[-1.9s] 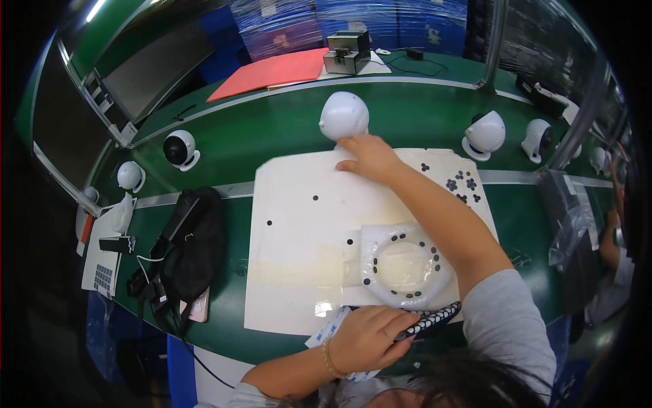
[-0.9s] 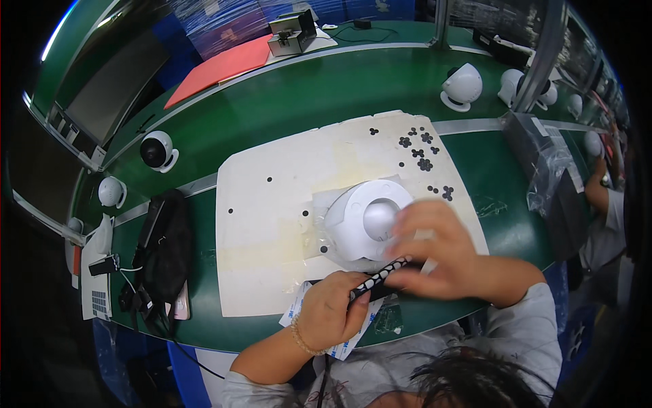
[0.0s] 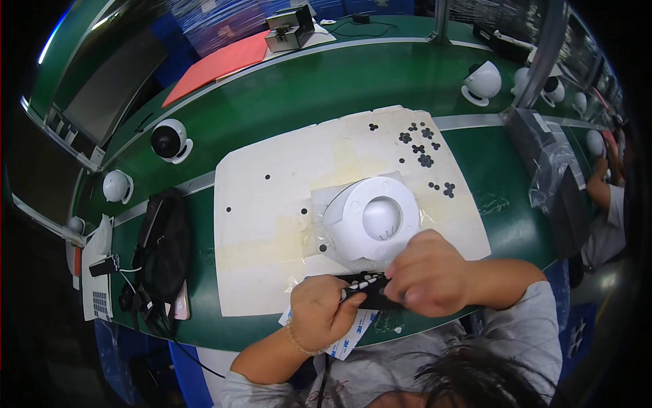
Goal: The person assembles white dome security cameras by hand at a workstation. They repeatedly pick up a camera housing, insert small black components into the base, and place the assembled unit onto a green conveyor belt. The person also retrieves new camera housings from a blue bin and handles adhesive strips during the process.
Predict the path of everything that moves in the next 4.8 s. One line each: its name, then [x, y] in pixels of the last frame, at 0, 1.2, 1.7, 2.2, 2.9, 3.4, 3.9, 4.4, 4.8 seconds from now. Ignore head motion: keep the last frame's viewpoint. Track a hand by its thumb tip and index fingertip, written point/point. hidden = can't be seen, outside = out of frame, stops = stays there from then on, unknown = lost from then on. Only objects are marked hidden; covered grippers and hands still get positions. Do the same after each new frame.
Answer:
white dome security camera: [369, 218] [373, 217] [377, 212] [367, 216] [356, 212] [365, 218] [367, 217] [377, 219] [378, 218]
black sheet of adhesive rubber pads: [371, 290] [393, 283] [396, 282] [391, 282] [387, 284] [390, 285] [388, 286] [375, 285] [388, 284]
right hand: [395, 301]/[389, 299] [401, 193]/[402, 125] [403, 198]/[401, 158] [379, 208]/[369, 153] [377, 230]/[356, 208] [392, 253]/[394, 249] [390, 262]/[392, 250] [398, 285]/[395, 265] [417, 250]/[417, 242]

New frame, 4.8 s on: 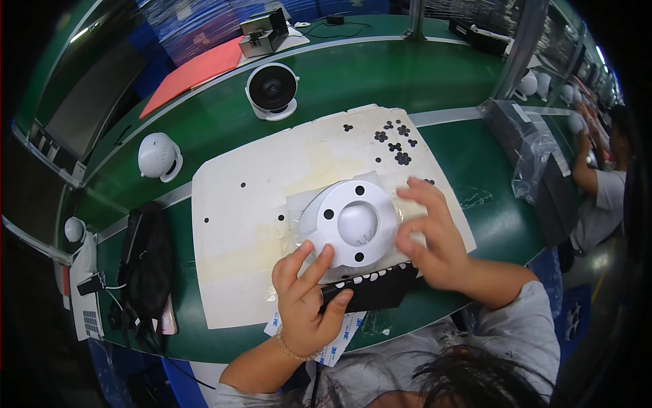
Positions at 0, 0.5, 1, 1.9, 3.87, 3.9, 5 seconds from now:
white dome security camera: [348, 223] [349, 217] [355, 217] [506, 73] stops
black sheet of adhesive rubber pads: [371, 288] [372, 285] [374, 284] [379, 312] [347, 285] [347, 284] [343, 276]
left hand: [347, 290]/[326, 290] [348, 290]/[325, 294] [348, 290]/[327, 293] [359, 340]/[366, 325] [315, 298]/[318, 282] [316, 297]/[317, 281] [319, 285]/[307, 280]
right hand: [398, 251]/[397, 243] [393, 237]/[390, 229] [391, 234]/[384, 217] [308, 134]/[307, 132] [403, 262]/[402, 256] [406, 263]/[405, 256] [397, 295]/[386, 290]

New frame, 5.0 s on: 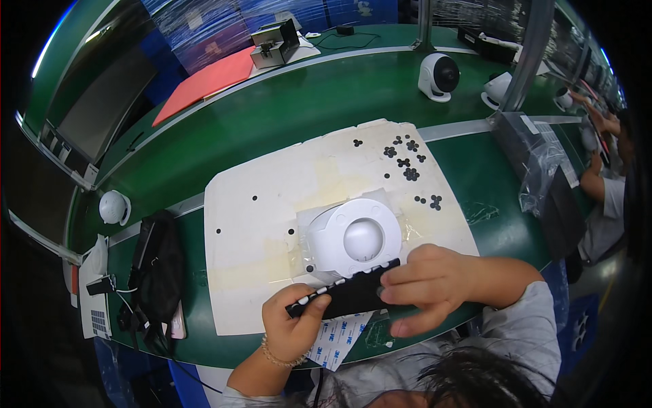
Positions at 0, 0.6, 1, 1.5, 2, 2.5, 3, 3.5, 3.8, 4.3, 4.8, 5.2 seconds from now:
black sheet of adhesive rubber pads: [348, 292] [346, 297] [370, 300] [372, 300] [373, 299] [373, 299] [373, 300] [365, 303] [363, 303] [354, 302] [352, 304] [354, 308]
left hand: [325, 299]/[314, 294] [332, 307]/[326, 299] [340, 311]/[343, 299] [341, 311]/[342, 301] [344, 308]/[343, 298] [344, 309]/[343, 299] [343, 307]/[344, 297] [350, 304]/[343, 300] [349, 303]/[344, 299] [344, 303]/[330, 305] [339, 306]/[326, 308] [343, 311]/[325, 309]
right hand: [398, 312]/[387, 308] [392, 304]/[366, 288] [388, 214]/[384, 150] [390, 216]/[384, 163] [366, 220]/[353, 170] [358, 226]/[341, 191] [374, 259]/[370, 251] [366, 273]/[367, 269] [367, 280]/[368, 269] [387, 302]/[382, 276] [388, 294]/[388, 279] [386, 300]/[388, 283]

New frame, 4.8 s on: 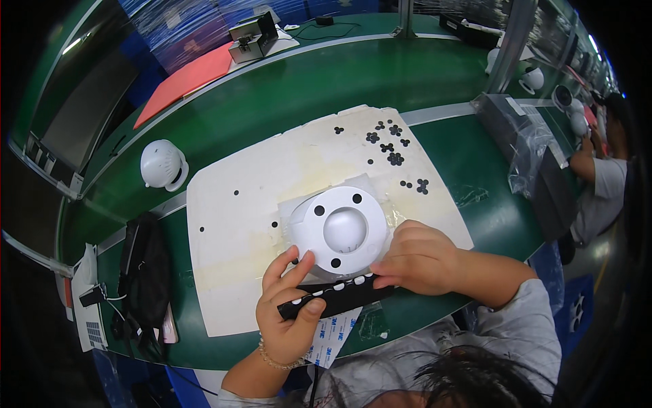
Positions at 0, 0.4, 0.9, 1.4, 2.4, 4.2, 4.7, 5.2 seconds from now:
white dome security camera: [338, 230] [338, 229] [336, 230] [335, 229] [334, 230] hidden [337, 231] [347, 186]
black sheet of adhesive rubber pads: [340, 296] [344, 300] [343, 299] [341, 300] [349, 295] hidden [361, 295] [363, 294]

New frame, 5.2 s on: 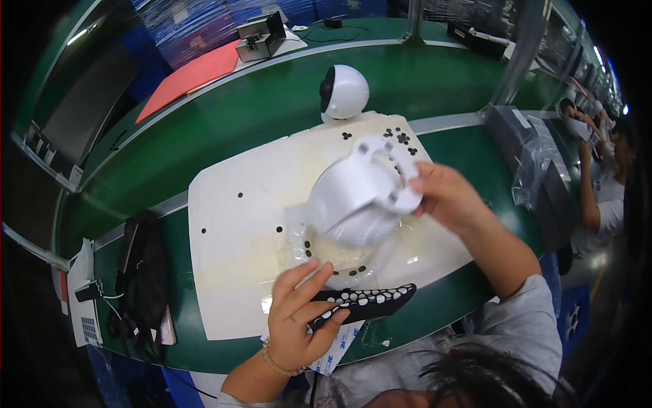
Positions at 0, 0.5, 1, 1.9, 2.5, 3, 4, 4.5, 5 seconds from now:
white dome security camera: [362, 196] [425, 79] [513, 87] stops
white dome security camera: [344, 94] [344, 94] [375, 72] [346, 234] stops
black sheet of adhesive rubber pads: [369, 303] [370, 302] [376, 315] [342, 294] [333, 292] [346, 297] [340, 300] [361, 292] [362, 294]
left hand: [344, 311]/[332, 307] [350, 308]/[345, 292] [361, 339]/[381, 313] [323, 306]/[323, 290] [306, 300]/[299, 294] [322, 308]/[321, 300] [326, 308]/[317, 301] [334, 311]/[332, 300] [327, 313]/[331, 300]
right hand: [411, 183]/[398, 180] [411, 117]/[416, 112] [370, 96]/[374, 85] [395, 293]/[379, 250] [385, 283]/[374, 245] [394, 277]/[374, 241] [390, 306]/[372, 313] [379, 204]/[380, 129] [379, 206]/[378, 139]

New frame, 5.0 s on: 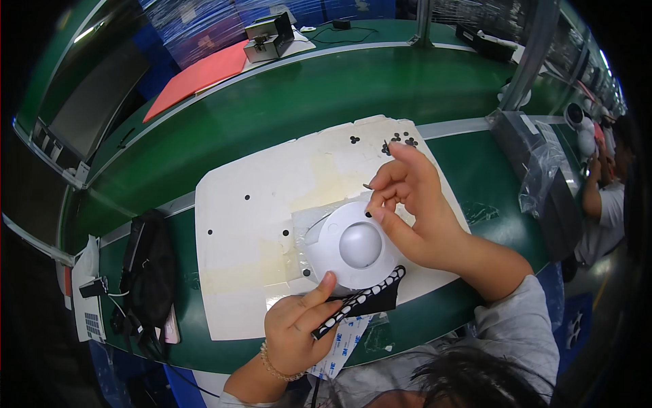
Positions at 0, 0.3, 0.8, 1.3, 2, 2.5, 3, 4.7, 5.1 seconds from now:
right hand: [385, 214]/[384, 148] [388, 220]/[371, 186] [347, 229]/[326, 174] [371, 263]/[362, 251] [367, 281]/[363, 274] [376, 302]/[373, 284] [395, 257]/[395, 251] [387, 251]/[373, 241] [384, 251]/[371, 242]

